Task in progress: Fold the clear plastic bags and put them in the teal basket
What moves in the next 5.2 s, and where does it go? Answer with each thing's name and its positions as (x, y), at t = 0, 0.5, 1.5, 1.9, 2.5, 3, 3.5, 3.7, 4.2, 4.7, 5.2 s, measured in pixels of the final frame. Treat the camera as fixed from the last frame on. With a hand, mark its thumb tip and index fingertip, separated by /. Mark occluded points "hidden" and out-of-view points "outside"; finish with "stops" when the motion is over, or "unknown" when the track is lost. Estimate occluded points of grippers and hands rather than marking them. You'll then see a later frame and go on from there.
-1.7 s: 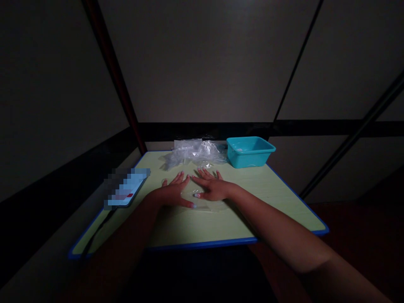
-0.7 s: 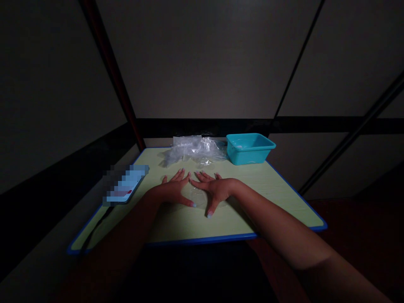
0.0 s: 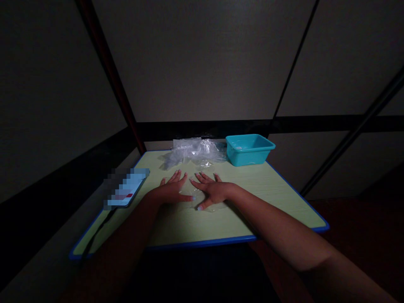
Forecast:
left hand: (193, 200)/(187, 174) (169, 159)/(178, 159) (188, 175)/(186, 180) (203, 209)/(202, 179) (196, 230)/(209, 217) (193, 232)/(210, 214) (198, 188)/(196, 182) (199, 191)/(196, 186) (197, 191)/(192, 190) (192, 190)/(192, 187) (188, 191)/(188, 191)
right hand: (197, 212)/(191, 180) (206, 175)/(207, 164) (214, 177)/(217, 174) (215, 175)/(218, 173) (215, 175)/(218, 172) (215, 169)/(218, 166) (214, 169)/(216, 167) (213, 170)/(214, 169) (210, 174)/(212, 171) stops

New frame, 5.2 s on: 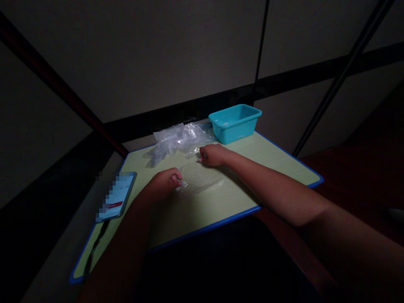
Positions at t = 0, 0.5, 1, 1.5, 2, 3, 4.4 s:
clear plastic bag: (196, 179) (190, 182) (187, 185) (185, 181) (185, 182) (187, 178) (185, 181)
left hand: (180, 183)/(180, 182) (181, 183)/(183, 182) (177, 169)/(177, 171) (183, 216)/(187, 195) (187, 215)/(191, 196) (187, 211)/(187, 190) (190, 217)/(194, 200)
right hand: (200, 160)/(202, 156) (198, 194)/(183, 166) (199, 198)/(182, 169) (196, 196)/(184, 165) (205, 198)/(186, 165) (203, 179)/(199, 158) (217, 220)/(207, 202)

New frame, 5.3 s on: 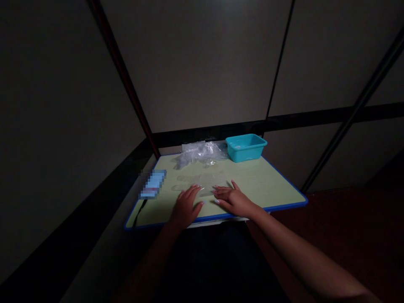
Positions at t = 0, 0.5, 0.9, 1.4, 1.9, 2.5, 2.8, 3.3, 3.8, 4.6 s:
left hand: (200, 202)/(202, 189) (192, 197)/(197, 189) (183, 204)/(189, 198) (183, 193)/(186, 192) (184, 185)/(185, 189) (182, 184)/(182, 189) (183, 185)/(183, 189) (183, 184)/(183, 189) (182, 184)/(182, 188) (181, 183)/(182, 183)
right hand: (216, 202)/(211, 200) (220, 197)/(220, 203) unknown

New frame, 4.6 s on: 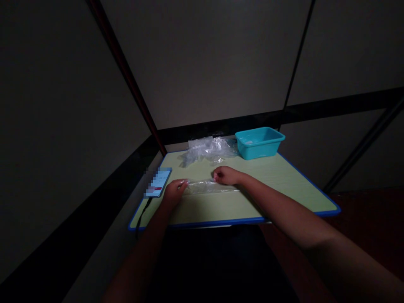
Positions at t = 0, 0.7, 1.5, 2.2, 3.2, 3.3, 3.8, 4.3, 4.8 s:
left hand: (187, 183)/(188, 182) (182, 181)/(180, 185) (182, 178)/(185, 182) (182, 176)/(184, 180) (182, 173)/(185, 175) (183, 173)/(185, 174) (186, 177)/(185, 174) (185, 174)/(185, 173) (187, 172)/(187, 172)

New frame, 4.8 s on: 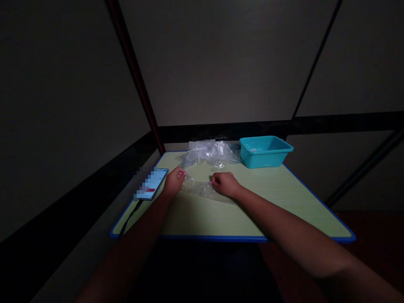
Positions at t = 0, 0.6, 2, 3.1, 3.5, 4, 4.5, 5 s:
left hand: (185, 175)/(185, 175) (186, 172)/(187, 173) (188, 170)/(189, 169) (206, 194)/(210, 188) (205, 194)/(209, 186) (207, 196)/(212, 185) stops
right hand: (213, 183)/(214, 185) (213, 183)/(215, 185) (213, 182)/(214, 184) (213, 181)/(212, 182) (213, 182)/(210, 180) (212, 182)/(210, 179) (211, 184)/(208, 177) (215, 181)/(214, 177)

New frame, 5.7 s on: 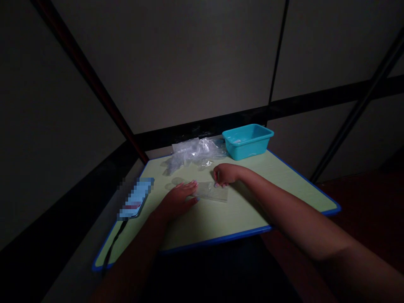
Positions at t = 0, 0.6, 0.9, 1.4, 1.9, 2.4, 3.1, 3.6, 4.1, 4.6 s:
left hand: (197, 199)/(200, 187) (197, 200)/(203, 190) (198, 201)/(203, 189) (197, 197)/(198, 182) (191, 191)/(183, 178) (199, 199)/(203, 189) (224, 193)/(226, 180) (226, 202)/(229, 187) unknown
right hand: (218, 186)/(217, 186) (211, 177)/(210, 167) (217, 199)/(207, 170) (222, 193)/(214, 167) (226, 193)/(216, 166) (220, 177)/(215, 164) (229, 178)/(220, 163) (235, 183)/(221, 162) (234, 180)/(221, 162) (234, 185)/(221, 162)

